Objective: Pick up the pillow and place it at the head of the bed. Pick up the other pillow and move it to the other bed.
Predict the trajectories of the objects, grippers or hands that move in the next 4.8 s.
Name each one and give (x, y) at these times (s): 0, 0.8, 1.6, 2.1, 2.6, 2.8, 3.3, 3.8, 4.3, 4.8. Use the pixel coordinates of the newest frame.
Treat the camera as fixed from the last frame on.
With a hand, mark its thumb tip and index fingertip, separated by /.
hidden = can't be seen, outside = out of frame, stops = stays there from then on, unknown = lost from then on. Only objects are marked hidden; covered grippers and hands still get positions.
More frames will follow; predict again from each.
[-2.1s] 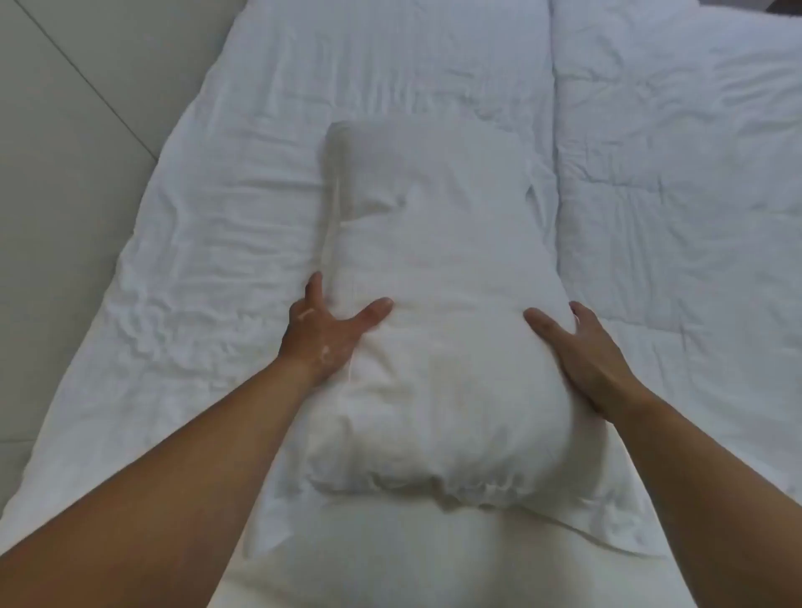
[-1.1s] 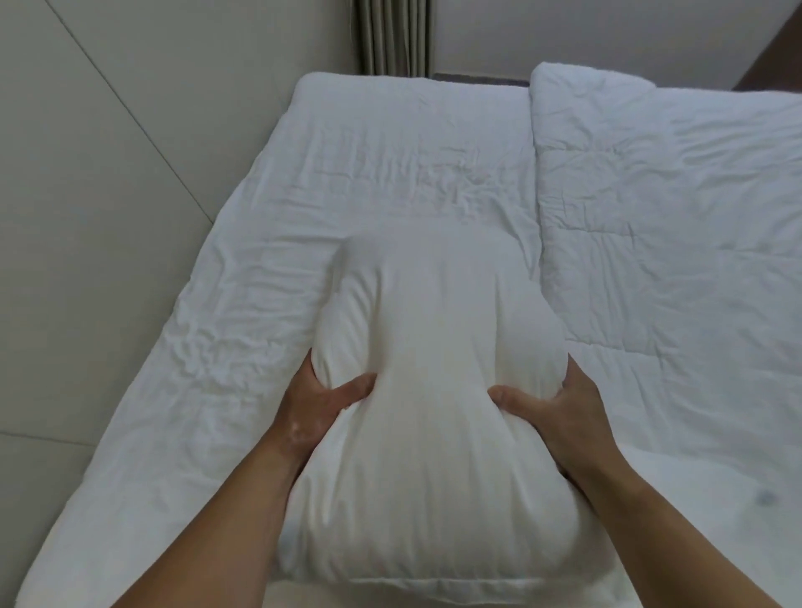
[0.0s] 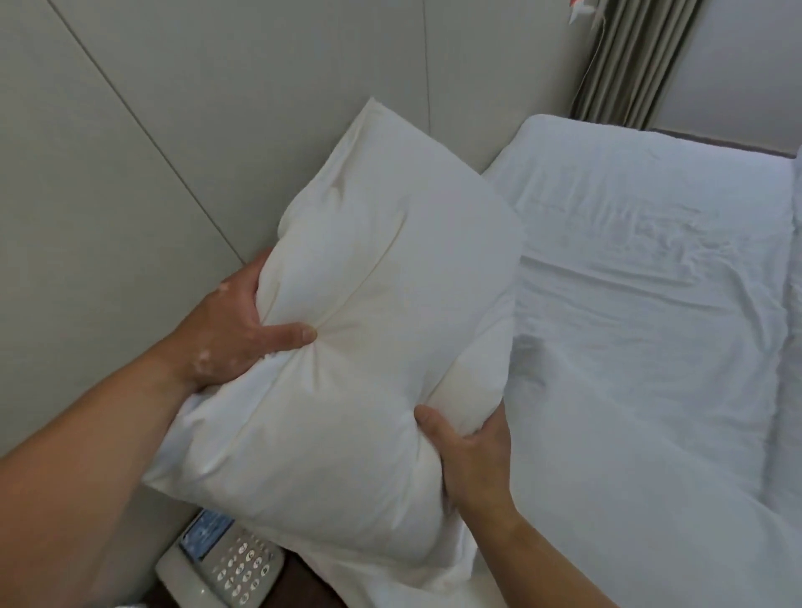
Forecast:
white pillow with flanged case: (370, 351) (350, 362) (343, 387) (324, 369) (314, 344) (311, 348) (307, 345) (317, 359) stops
white pillow: (620, 514) (620, 514) (620, 514) (620, 514) (620, 514) (620, 514) (620, 514) (620, 514) (620, 514) (632, 586)
left hand: (323, 337)/(309, 251) (288, 388)/(278, 336) (238, 416)/(229, 398) (213, 420)/(202, 413) (223, 402)/(201, 397) (219, 400)/(199, 392) (216, 427)/(177, 387) (363, 589)/(301, 533) outside outside
right hand: (413, 416)/(457, 381) (372, 445)/(390, 431) (373, 302)/(348, 271) (368, 267)/(367, 255) (365, 262)/(351, 244) (368, 252)/(352, 234) (412, 301)/(398, 257) (668, 594)/(657, 516) outside (703, 549)/(727, 499)

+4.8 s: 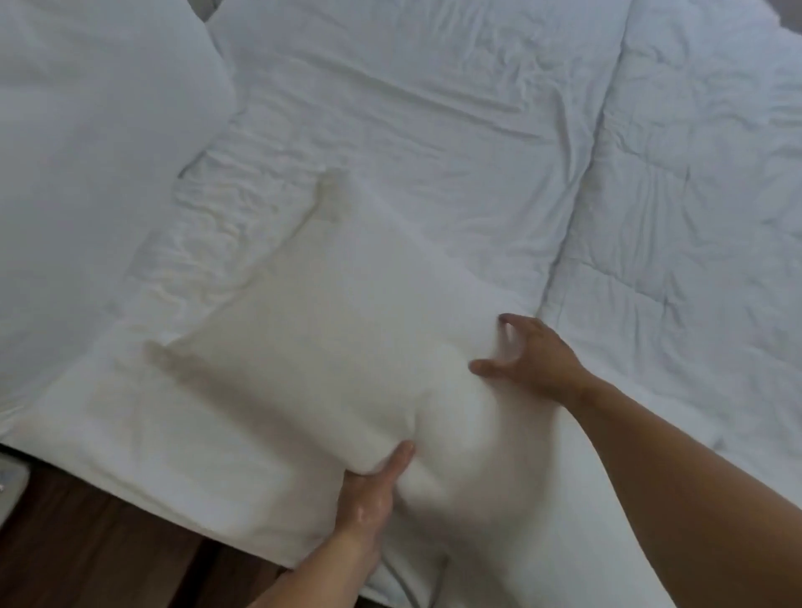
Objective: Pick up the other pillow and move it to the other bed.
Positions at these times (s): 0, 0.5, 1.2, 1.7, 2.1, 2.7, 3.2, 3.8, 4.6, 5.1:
white pillow: (445, 401) (428, 396) (575, 464) outside outside outside outside outside outside outside
left hand: (417, 450)/(402, 453) (415, 442)/(396, 436) (521, 449)/(479, 385) outside unknown
right hand: (468, 366)/(503, 318) (465, 349)/(477, 329) (719, 489)/(728, 476) unknown

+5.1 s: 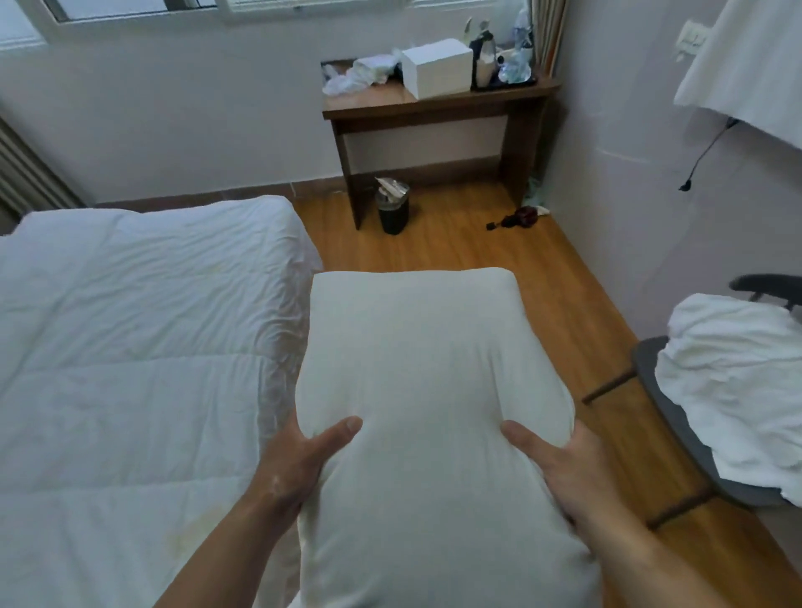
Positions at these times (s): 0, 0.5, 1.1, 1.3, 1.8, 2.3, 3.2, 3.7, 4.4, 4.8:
white pillow: (434, 435) (340, 257) (310, 150) (303, 127) (268, 92) (247, 73) (156, 66) (73, 79) outside outside
left hand: (362, 428)/(347, 393) (290, 253)/(285, 252) (277, 146)/(268, 153) (269, 118)/(263, 133) (240, 84)/(235, 98) (222, 66)/(216, 84) (135, 59)/(128, 82) (56, 82)/(49, 93) outside outside
right hand: (509, 432)/(528, 412) (380, 241)/(401, 229) (338, 135)/(353, 134) (330, 114)/(342, 113) (290, 78)/(303, 77) (264, 61)/(271, 64) (167, 55)/(169, 57) (80, 67)/(81, 69) outside outside

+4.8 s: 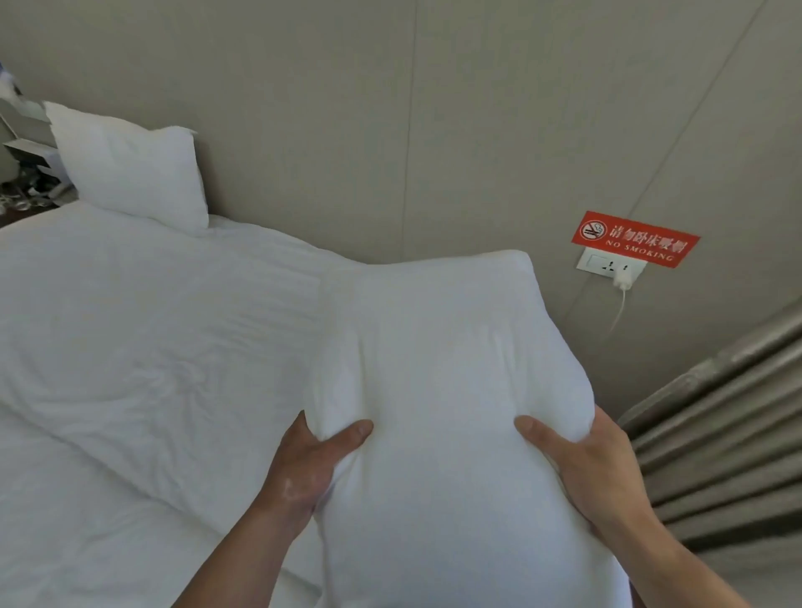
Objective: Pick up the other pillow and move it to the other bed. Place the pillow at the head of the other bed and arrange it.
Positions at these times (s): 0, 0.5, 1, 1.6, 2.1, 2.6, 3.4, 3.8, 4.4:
white pillow: (449, 430) (409, 286) (380, 257) (358, 303) (361, 287) (370, 290) (381, 247) (377, 220) (370, 214)
left hand: (375, 431)/(359, 409) (366, 295)/(337, 289) (343, 283)/(319, 287) (346, 334)/(347, 348) (324, 265)/(294, 246) (316, 264)/(333, 252) (318, 216)/(314, 207) (325, 191)/(328, 174) (318, 183)/(316, 174)
right hand: (519, 423)/(537, 405) (449, 273)/(457, 263) (393, 228)/(396, 213) (360, 281)/(364, 270) (360, 279)/(370, 272) (386, 285)/(391, 276) (431, 252)/(433, 244) (425, 224)/(434, 215) (438, 225)/(437, 210)

